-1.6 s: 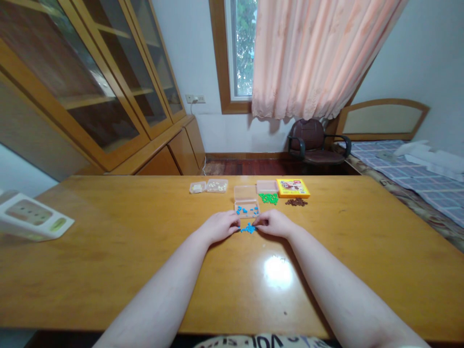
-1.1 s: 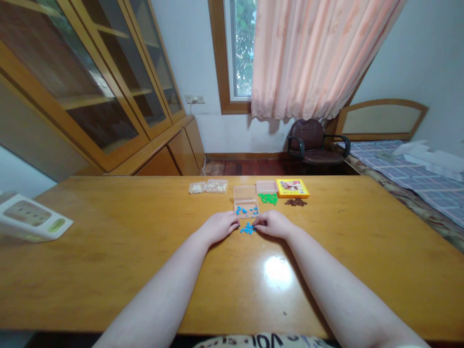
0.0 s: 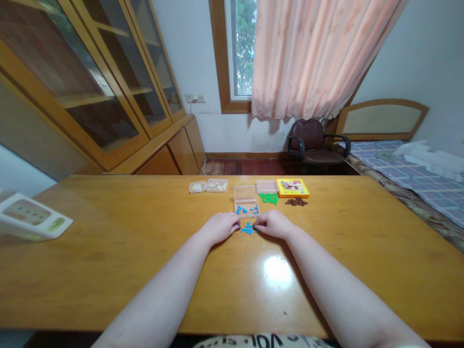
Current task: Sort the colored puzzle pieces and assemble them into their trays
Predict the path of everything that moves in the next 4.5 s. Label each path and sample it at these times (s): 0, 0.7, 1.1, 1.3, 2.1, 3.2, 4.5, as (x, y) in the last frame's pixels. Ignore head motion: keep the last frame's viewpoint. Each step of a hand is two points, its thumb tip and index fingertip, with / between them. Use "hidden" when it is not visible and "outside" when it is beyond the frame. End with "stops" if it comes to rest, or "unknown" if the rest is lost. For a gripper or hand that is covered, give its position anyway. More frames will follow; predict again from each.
right hand: (256, 227)/(254, 228) (260, 210)/(259, 210) (257, 232)/(255, 231) (258, 231)/(255, 233) (257, 212)/(257, 213) (255, 231)/(252, 233) (255, 226)/(247, 224)

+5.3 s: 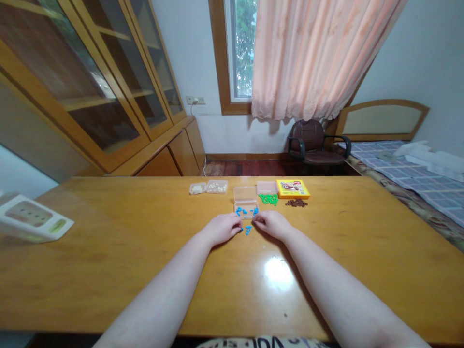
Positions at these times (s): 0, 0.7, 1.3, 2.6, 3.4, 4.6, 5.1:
right hand: (256, 222)/(254, 223) (254, 227)/(250, 227) (254, 225)/(252, 226) (252, 230)/(250, 232) (255, 221)/(252, 220) stops

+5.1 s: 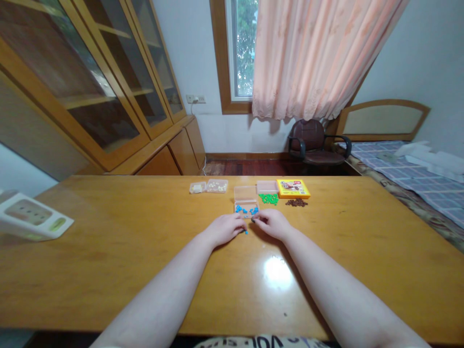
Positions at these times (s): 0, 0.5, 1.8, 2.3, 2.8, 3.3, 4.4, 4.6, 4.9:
blue puzzle pieces: (246, 211) (246, 211) (246, 211) (247, 213) (246, 213) (245, 212) (244, 212) (248, 218) (250, 220)
left hand: (243, 230)/(246, 231) (242, 229)/(243, 229) (243, 217)/(230, 190) (243, 220)/(232, 192) (241, 221)/(230, 192) (240, 220)/(229, 191) (239, 220)/(228, 191) (241, 225)/(233, 193) (243, 227)/(235, 194)
right hand: (255, 221)/(252, 221) (250, 233)/(245, 232) (249, 230)/(248, 231) (250, 228)/(251, 229) (251, 229)/(250, 228) (253, 226)/(255, 228) (255, 223)/(254, 224) (257, 214)/(255, 213) (266, 206)/(261, 199)

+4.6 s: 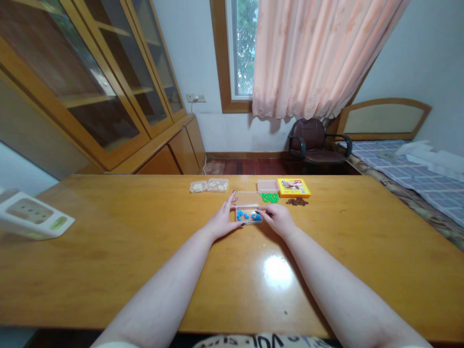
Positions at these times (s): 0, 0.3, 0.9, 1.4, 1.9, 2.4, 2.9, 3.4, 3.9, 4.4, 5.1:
clear plastic box for blue pieces: (249, 212) (250, 214) (245, 208) (244, 206) (243, 198) (242, 185) stops
blue puzzle pieces: (249, 217) (250, 219) (245, 212) (243, 208) (244, 200) (248, 188) (240, 188) stops
clear pinkish plastic box: (268, 186) (268, 186) (268, 186) (268, 186) (268, 186) (268, 186) (267, 187) (263, 203) (254, 208) (241, 201) (251, 208)
green puzzle pieces: (270, 197) (270, 197) (270, 197) (270, 197) (270, 197) (270, 197) (274, 198) (273, 215) (265, 224) (257, 225) (257, 231)
left hand: (242, 224)/(233, 192) (243, 226)/(235, 193) (237, 218)/(240, 209) (246, 226)/(246, 213) (246, 216)/(244, 200) (246, 195)/(248, 184) (271, 200)/(273, 188) (266, 222)/(270, 205) (254, 224)/(258, 206) (238, 217)/(244, 201) (250, 219)/(248, 201)
right hand: (258, 213)/(256, 212) (266, 205)/(262, 198) (254, 219)/(248, 208) (253, 220)/(247, 212) (255, 212)/(255, 198) (291, 195)/(290, 186) (299, 194)/(291, 190) (286, 193)/(280, 193) (284, 191)/(275, 192) (256, 210)/(255, 202) (256, 216)/(257, 199)

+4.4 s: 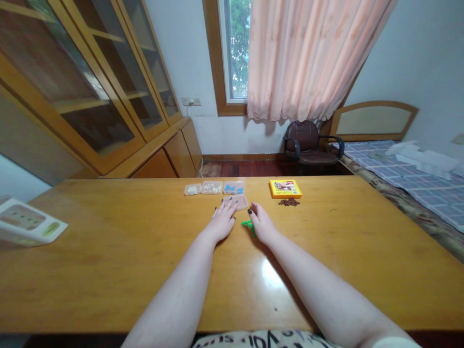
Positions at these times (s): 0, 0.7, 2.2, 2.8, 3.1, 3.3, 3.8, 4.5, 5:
clear pinkish plastic box: (235, 203) (245, 210) (243, 210) (243, 210) (243, 210) (242, 207) (242, 208) (250, 207) (255, 209)
left hand: (232, 218)/(238, 203) (243, 220)/(241, 203) (245, 208)/(246, 208) (246, 207)/(247, 208) (246, 209)/(244, 205) (245, 210)/(241, 201) (246, 208)/(243, 205) (244, 209)/(240, 200) (246, 209)/(244, 198)
right hand: (249, 211)/(249, 204) (250, 217)/(250, 201) (251, 210)/(251, 202) (252, 208)/(252, 203) (252, 209)/(252, 207) (250, 213)/(249, 205) (252, 212)/(249, 202) (263, 200)/(260, 197) (275, 194)/(267, 200)

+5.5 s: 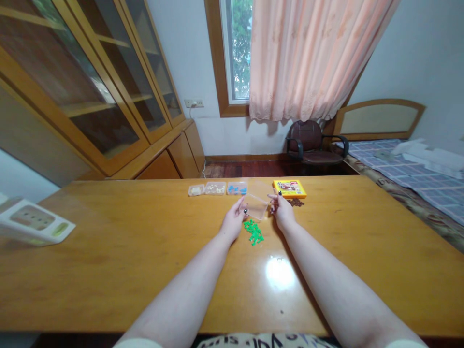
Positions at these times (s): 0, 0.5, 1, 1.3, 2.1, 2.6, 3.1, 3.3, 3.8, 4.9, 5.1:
clear pinkish plastic box: (256, 207) (246, 205) stops
left hand: (247, 210)/(243, 197) (240, 210)/(236, 202) (240, 211)/(238, 205) (246, 215)/(248, 207) (246, 223)/(245, 216) (241, 219)/(242, 220) (240, 222)/(241, 223) (240, 221)/(241, 224) (240, 226)/(240, 226) (247, 228)/(253, 225) (246, 227)/(251, 225)
right hand: (277, 194)/(271, 199) (259, 206)/(257, 204) (261, 205)/(258, 204) (264, 204)/(260, 203) (261, 207)/(260, 210) (260, 223)/(257, 224) (262, 221)/(257, 221) (261, 222)/(256, 222) (260, 222)/(257, 224) (260, 213)/(259, 212) (260, 215)/(257, 214)

